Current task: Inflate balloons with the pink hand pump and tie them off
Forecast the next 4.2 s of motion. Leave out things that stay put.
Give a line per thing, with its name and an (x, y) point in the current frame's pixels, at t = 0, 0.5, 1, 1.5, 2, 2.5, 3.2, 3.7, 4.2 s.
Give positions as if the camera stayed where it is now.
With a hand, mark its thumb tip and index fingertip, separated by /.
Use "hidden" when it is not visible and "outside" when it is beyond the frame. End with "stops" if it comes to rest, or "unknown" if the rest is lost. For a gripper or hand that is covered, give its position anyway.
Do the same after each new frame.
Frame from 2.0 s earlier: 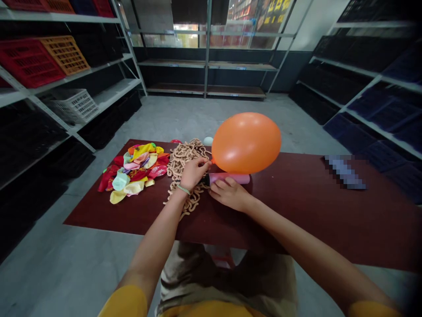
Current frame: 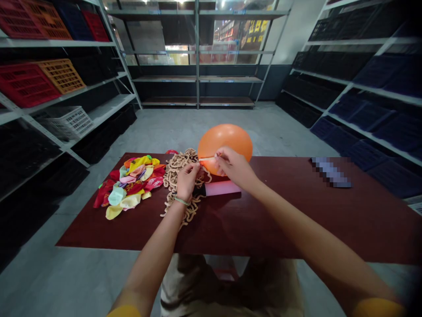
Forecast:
orange balloon: (226, 144) (201, 136) (200, 138) (229, 147) (214, 150) (222, 152) (228, 152) (230, 150) (224, 149)
short beige string: (206, 158) (205, 164) (205, 163) (201, 165) (211, 160) (215, 167) (205, 165) (211, 165) (205, 168)
left hand: (200, 164)/(202, 167) (199, 164)/(201, 168) (197, 163)/(198, 168) (199, 166)/(200, 163) (208, 171)/(212, 165) (211, 169)/(212, 177) (206, 165)/(210, 176) (208, 166)/(211, 176) (217, 173)/(213, 176)
right hand: (217, 158)/(216, 159) (214, 163)/(213, 163) (217, 157)/(213, 156) (206, 164)/(204, 163) (213, 147)/(210, 148) (210, 157)/(210, 152) (213, 158)/(203, 156) (217, 161)/(213, 163) (225, 176)/(223, 176)

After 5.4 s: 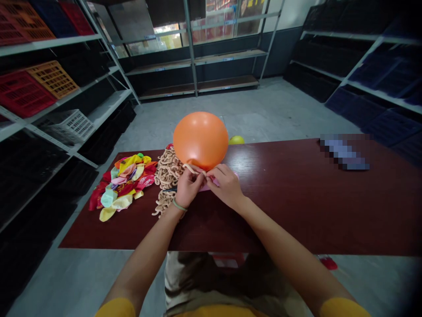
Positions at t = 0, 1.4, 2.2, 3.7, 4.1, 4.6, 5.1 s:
orange balloon: (200, 141) (215, 141) (205, 139) (185, 144) stops
short beige string: (196, 170) (202, 172) (198, 169) (216, 109) hidden hidden hidden
left hand: (205, 172)/(201, 172) (205, 175)/(203, 174) (202, 170)/(201, 171) (221, 144)/(217, 129) (187, 167)/(189, 166) (129, 206)/(131, 200) (134, 198)/(138, 199)
right hand: (208, 176)/(207, 179) (218, 172)/(220, 177) (216, 169)/(216, 171) (239, 155)/(235, 143) (215, 173)/(207, 169) (189, 205)/(180, 204) (188, 206)/(179, 205)

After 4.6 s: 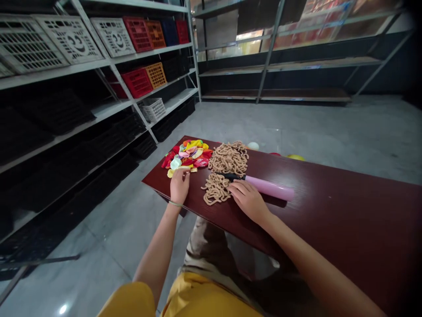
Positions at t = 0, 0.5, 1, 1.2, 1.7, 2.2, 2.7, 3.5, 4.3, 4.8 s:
pale yellow balloon: (185, 170) (188, 168) (232, 162) (249, 155) (251, 163) (267, 173) (270, 164) (214, 143) (212, 147) (219, 149)
pink hand pump: (264, 187) (264, 187) (264, 187) (264, 187) (264, 187) (264, 187) (264, 187) (257, 182) (260, 174) (259, 174)
left hand: (189, 174)/(191, 170) (195, 169)/(196, 171) (228, 156)/(229, 156) (244, 152)/(244, 151) (248, 157)/(248, 157) (252, 160)/(251, 164) (262, 161)/(268, 169) (223, 145)/(220, 146) (224, 147)/(220, 148) (232, 150)/(227, 151)
right hand: (235, 193)/(227, 188) (234, 194)/(226, 190) (255, 177)/(251, 173) (260, 174)/(258, 168) (256, 177)/(255, 176) (277, 172)/(278, 173) (271, 174)/(267, 176) (263, 189)/(259, 173) (262, 182)/(261, 163) (261, 183)/(261, 163)

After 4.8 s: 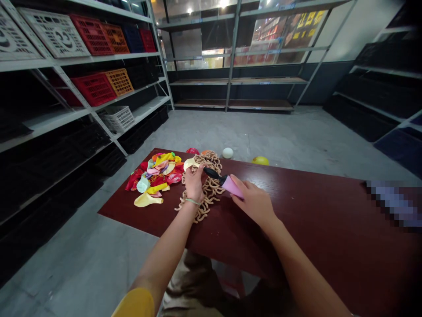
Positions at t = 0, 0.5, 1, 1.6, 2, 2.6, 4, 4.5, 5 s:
pale yellow balloon: (190, 164) (196, 163) (187, 169) (161, 152) (174, 154) (171, 157) (158, 160) (172, 156) (158, 161)
pink hand pump: (231, 186) (231, 185) (229, 185) (235, 184) (227, 183) (226, 184) (238, 180) (227, 181) (239, 181)
left hand: (203, 164)/(198, 164) (204, 158)/(213, 160) (201, 160)/(205, 164) (183, 158)/(184, 163) (195, 161)/(196, 165) (197, 163)/(198, 168) (182, 162)/(181, 164) (195, 163)/(196, 166) (184, 162)/(184, 165)
right hand: (235, 194)/(232, 175) (232, 192)/(235, 176) (232, 193)/(230, 175) (242, 191)/(242, 179) (237, 191)/(235, 178) (238, 192)/(235, 178) (253, 186)/(249, 173) (241, 190)/(236, 175) (251, 188)/(248, 176)

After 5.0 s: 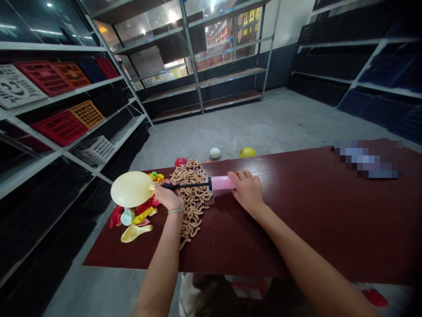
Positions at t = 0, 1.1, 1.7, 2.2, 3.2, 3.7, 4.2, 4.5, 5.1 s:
pale yellow balloon: (133, 189) (141, 174) (137, 181) (135, 183) (139, 180) (134, 182) (139, 176) (126, 196) (148, 176)
pink hand pump: (222, 182) (210, 189) (214, 189) (235, 178) (226, 186) (229, 180) (212, 188) (227, 182) (214, 189)
left hand: (161, 182)/(163, 184) (174, 177)/(176, 181) (172, 179)/(173, 182) (171, 178)/(176, 181) (170, 178)/(177, 183) (170, 178)/(177, 182) (172, 176)/(179, 181) (162, 179)/(166, 182) (175, 177)/(180, 181)
right hand: (235, 186)/(229, 175) (224, 194)/(218, 182) (226, 194)/(221, 181) (244, 179)/(241, 170) (235, 189)/(233, 182) (239, 182)/(236, 172) (225, 193)/(218, 182) (240, 183)/(235, 174) (227, 193)/(218, 182)

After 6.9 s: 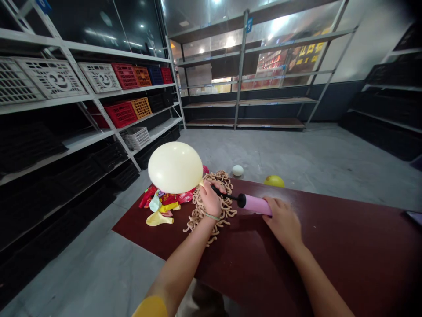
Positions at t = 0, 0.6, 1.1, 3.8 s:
pale yellow balloon: (175, 167) (181, 167) (161, 180) hidden
pink hand pump: (256, 205) (242, 206) (257, 205) (243, 208)
left hand: (207, 178)/(213, 186) (211, 182)/(216, 189) (196, 179)/(199, 184) unknown
right hand: (268, 212)/(264, 200) (254, 216)/(249, 200) (271, 212)/(267, 200) (257, 216)/(253, 204)

